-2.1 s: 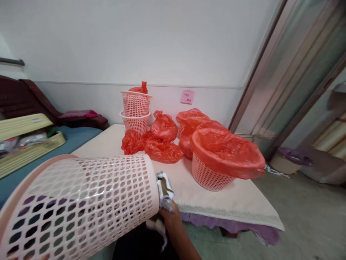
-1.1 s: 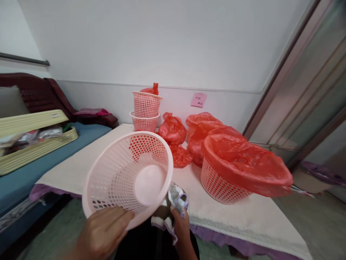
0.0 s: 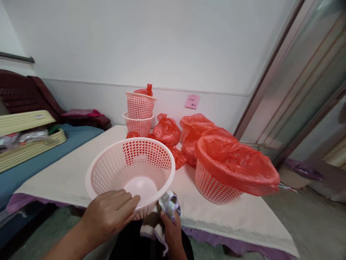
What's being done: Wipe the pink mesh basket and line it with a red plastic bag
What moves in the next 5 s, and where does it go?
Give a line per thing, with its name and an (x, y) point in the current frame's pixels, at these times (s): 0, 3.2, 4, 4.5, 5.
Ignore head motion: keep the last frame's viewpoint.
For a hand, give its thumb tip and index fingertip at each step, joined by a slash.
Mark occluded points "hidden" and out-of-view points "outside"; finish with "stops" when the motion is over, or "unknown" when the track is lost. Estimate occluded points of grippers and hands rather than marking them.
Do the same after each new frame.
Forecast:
pink mesh basket: (131, 175) hidden hidden (79, 178) (109, 178)
brown and white cloth: (161, 215) (170, 196) stops
red plastic bag: (176, 157) (176, 157) (141, 157) (132, 173) (140, 164)
right hand: (162, 209)/(163, 201) (164, 168)/(167, 158) (164, 176)/(162, 177) (169, 187)/(169, 190) (175, 183)/(171, 179)

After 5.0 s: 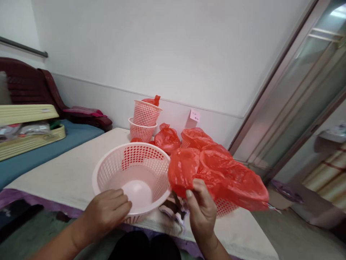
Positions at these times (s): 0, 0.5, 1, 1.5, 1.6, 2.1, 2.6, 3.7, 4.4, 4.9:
pink mesh basket: (133, 181) (133, 196) stops
red plastic bag: (189, 172) (190, 186) (173, 170) (167, 168) (165, 170) (167, 172) (160, 174) (190, 160) (158, 156) (146, 160)
left hand: (130, 205)/(126, 211) (145, 194)/(145, 170) (139, 167)/(141, 164) (122, 164)/(123, 160) (124, 166)/(127, 159) (128, 172)/(128, 162) (122, 171)/(120, 159) (133, 162)/(130, 158) (137, 167)/(138, 168) (125, 167)/(128, 171)
right hand: (189, 191)/(186, 187) (168, 232)/(162, 232) (178, 209)/(174, 211) (190, 202)/(184, 204) (191, 202)/(185, 204) (191, 192)/(188, 191) (214, 183)/(219, 170) (257, 129)/(264, 131) (147, 124)/(147, 131) (140, 187)/(142, 189)

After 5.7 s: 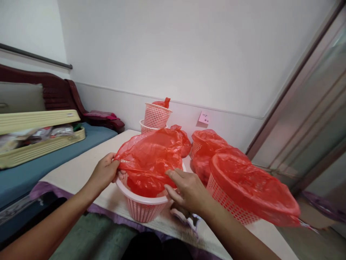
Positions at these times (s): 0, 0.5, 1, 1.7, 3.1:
pink mesh basket: (146, 200) (146, 200) (146, 200) (146, 200) (154, 196)
red plastic bag: (151, 160) (152, 159) (153, 162) (155, 160) (156, 167)
left hand: (122, 160)/(123, 161) (123, 165)/(125, 169) (126, 173)/(125, 178) (128, 177)/(128, 179) (158, 169)/(157, 171)
right hand: (168, 186)/(166, 177) (162, 178)/(162, 171) (159, 182)/(162, 188) (161, 183)/(165, 189) (176, 197)/(175, 209)

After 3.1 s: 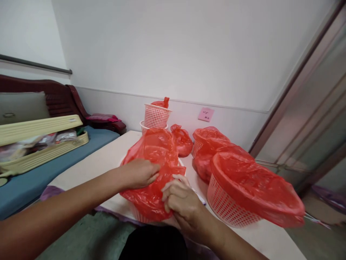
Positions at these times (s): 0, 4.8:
pink mesh basket: (150, 202) (145, 191)
red plastic bag: (152, 172) (148, 183)
right hand: (171, 204)/(170, 215) (172, 201)/(176, 196)

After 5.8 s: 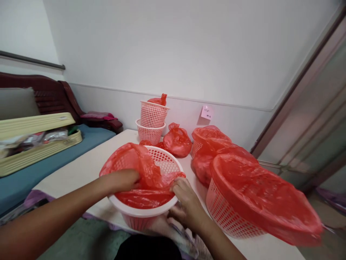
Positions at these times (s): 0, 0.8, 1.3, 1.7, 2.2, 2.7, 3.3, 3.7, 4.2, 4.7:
pink mesh basket: (143, 194) (140, 196) (141, 196) (139, 196) (136, 199) (137, 199) (138, 199) (138, 201) (140, 199) (138, 196)
red plastic bag: (142, 178) (136, 179) (136, 177) (132, 177) (130, 180) (131, 180) (136, 178) stops
right hand: (166, 203)/(170, 199) (165, 203)/(164, 194) (167, 203)/(165, 197) (165, 203)/(162, 191) (167, 204)/(162, 191) (184, 193)/(173, 186) (187, 194)/(181, 196) (185, 202)/(180, 205) (191, 203)/(182, 201) (148, 210)/(150, 213)

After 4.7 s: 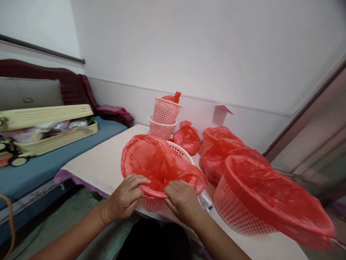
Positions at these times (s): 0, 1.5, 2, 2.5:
pink mesh basket: (158, 182) (163, 205) (167, 208) (171, 210)
red plastic bag: (158, 167) (160, 211) (162, 214) (165, 217)
left hand: (135, 193)/(142, 198) (127, 203)/(121, 195) unknown

